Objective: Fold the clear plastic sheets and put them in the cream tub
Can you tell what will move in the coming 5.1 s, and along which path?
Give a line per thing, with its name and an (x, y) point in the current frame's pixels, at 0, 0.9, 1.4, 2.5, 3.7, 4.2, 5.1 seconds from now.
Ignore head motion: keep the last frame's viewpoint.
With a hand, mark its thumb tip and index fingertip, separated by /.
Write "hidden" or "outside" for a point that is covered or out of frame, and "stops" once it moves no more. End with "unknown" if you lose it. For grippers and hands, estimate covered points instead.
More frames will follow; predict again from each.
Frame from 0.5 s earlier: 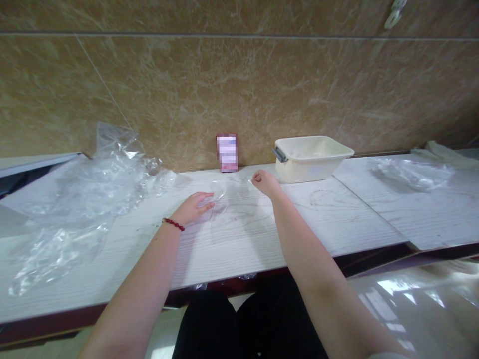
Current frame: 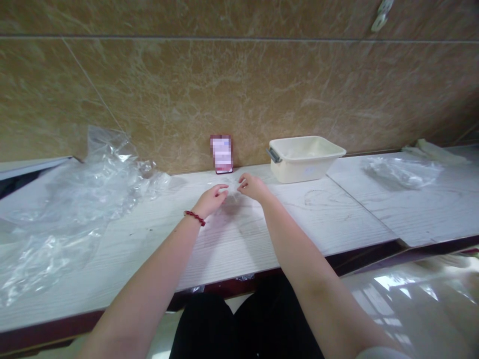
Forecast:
clear plastic sheet: (229, 204) (237, 203) (237, 203) (239, 207) (232, 207) (231, 207) (231, 188)
left hand: (227, 191)/(228, 188) (235, 194)/(235, 193) (234, 194)/(235, 192) (242, 206)/(243, 199) (212, 245)/(214, 237) (213, 234)/(213, 235) (219, 175)/(215, 177)
right hand: (240, 189)/(239, 183) (251, 193)/(247, 193) (250, 199)/(245, 196) (250, 201)/(245, 194) (253, 199)/(247, 193) (250, 201)/(245, 196) (252, 203)/(243, 191)

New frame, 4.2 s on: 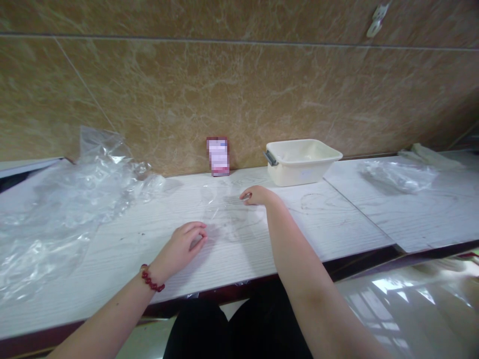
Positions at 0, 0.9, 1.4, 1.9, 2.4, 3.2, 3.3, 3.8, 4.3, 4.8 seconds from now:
clear plastic sheet: (226, 210) (226, 191) (224, 191) (221, 200) (221, 197) (218, 197) (218, 196) (214, 198) (212, 199) (220, 198)
left hand: (206, 239)/(206, 240) (214, 178)/(210, 179) (216, 188)/(211, 188) (213, 198)/(209, 200) (211, 198)/(208, 187) (202, 195)/(203, 190) (202, 196)/(202, 190) (197, 197)/(195, 189) (195, 190)/(192, 184) (218, 200)/(216, 192)
right hand: (246, 204)/(240, 199) (248, 206)/(239, 194) (242, 189)/(243, 190) (236, 198)/(237, 198) (238, 191)/(237, 189) (236, 193)/(231, 185) (236, 193)/(231, 184) (233, 196)/(227, 188) stops

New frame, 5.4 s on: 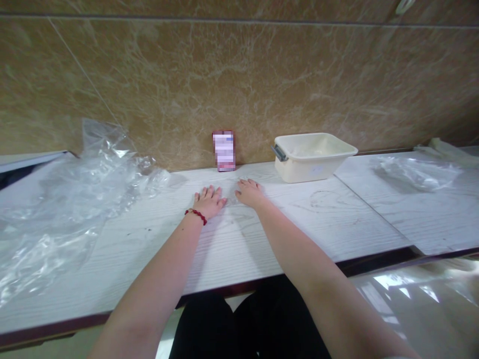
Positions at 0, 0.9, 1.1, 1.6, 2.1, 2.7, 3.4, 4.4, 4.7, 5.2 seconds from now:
clear plastic sheet: (228, 194) (225, 195) (222, 196) (217, 196) (227, 195) (233, 196) (233, 194) (233, 190) (219, 177) (226, 196)
left hand: (225, 198)/(220, 189) (224, 202)/(216, 190) (218, 201)/(206, 190) (204, 194)/(200, 189) (228, 197)/(229, 188) (228, 198)/(228, 189) (232, 199)/(228, 188) (228, 195)/(232, 186) (212, 179)/(221, 172) (214, 185)/(224, 180)
right hand: (237, 192)/(237, 184) (230, 190)/(234, 181) (231, 189)/(238, 180) (231, 190)/(238, 180) (232, 189)/(238, 180) (246, 204)/(239, 198) (243, 195)/(238, 186) (241, 179)/(241, 172) (246, 173)/(243, 169) (236, 189)/(236, 189)

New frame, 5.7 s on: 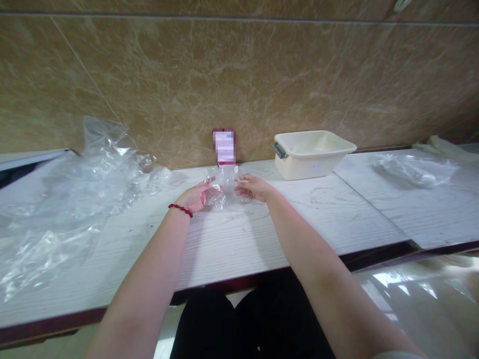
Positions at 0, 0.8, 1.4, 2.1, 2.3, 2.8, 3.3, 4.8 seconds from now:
clear plastic sheet: (224, 189) (226, 193) (232, 190) (228, 179) (228, 179) (228, 185) (229, 184) (232, 181)
left hand: (213, 186)/(217, 178) (209, 180)/(217, 179) (220, 190)/(222, 181) (217, 187)/(215, 177) (217, 189)/(216, 177) (217, 193)/(218, 182) (217, 193)/(218, 182) (227, 193)/(222, 173)
right hand: (238, 183)/(237, 182) (241, 184)/(240, 183) (241, 178)/(241, 174) (238, 187)/(239, 173) (238, 186)/(240, 170) (239, 190)/(237, 175) (240, 186)/(235, 172) (245, 169)/(245, 176)

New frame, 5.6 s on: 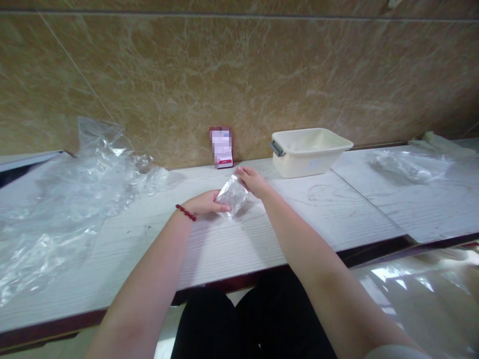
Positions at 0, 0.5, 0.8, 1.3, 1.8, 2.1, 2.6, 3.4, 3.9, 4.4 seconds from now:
clear plastic sheet: (233, 195) (219, 177) (221, 180) (223, 188) (224, 192) (226, 193) (234, 173) (319, 120) hidden hidden
left hand: (229, 209)/(235, 199) (225, 189)/(222, 178) (228, 193)/(227, 182) (230, 196)/(232, 182) (224, 182)/(228, 181) (226, 183)/(230, 180) (226, 188)/(227, 180) stops
right hand: (238, 167)/(237, 174) (235, 176)/(235, 177) (233, 177)/(236, 178) (230, 178)/(231, 178) (229, 181)/(230, 181) (228, 182)/(228, 180) (242, 165)/(241, 165) (325, 112)/(326, 115) unknown

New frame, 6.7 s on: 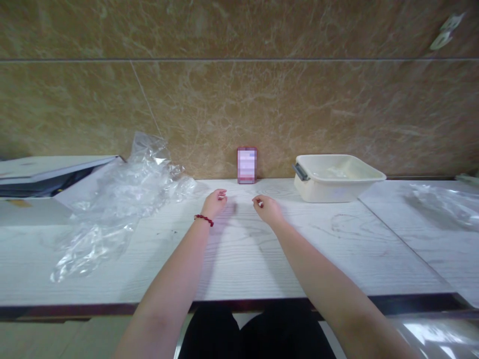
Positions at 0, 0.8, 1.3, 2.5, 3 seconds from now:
clear plastic sheet: (184, 188) (185, 187) (238, 206) (233, 208) (240, 207)
left hand: (226, 198)/(226, 192) (192, 194)/(192, 190) (240, 197)/(231, 205) unknown
right hand: (255, 203)/(252, 203) (253, 205)/(251, 206) (246, 210)/(249, 192) (244, 217)/(246, 192) (251, 198)/(252, 212)

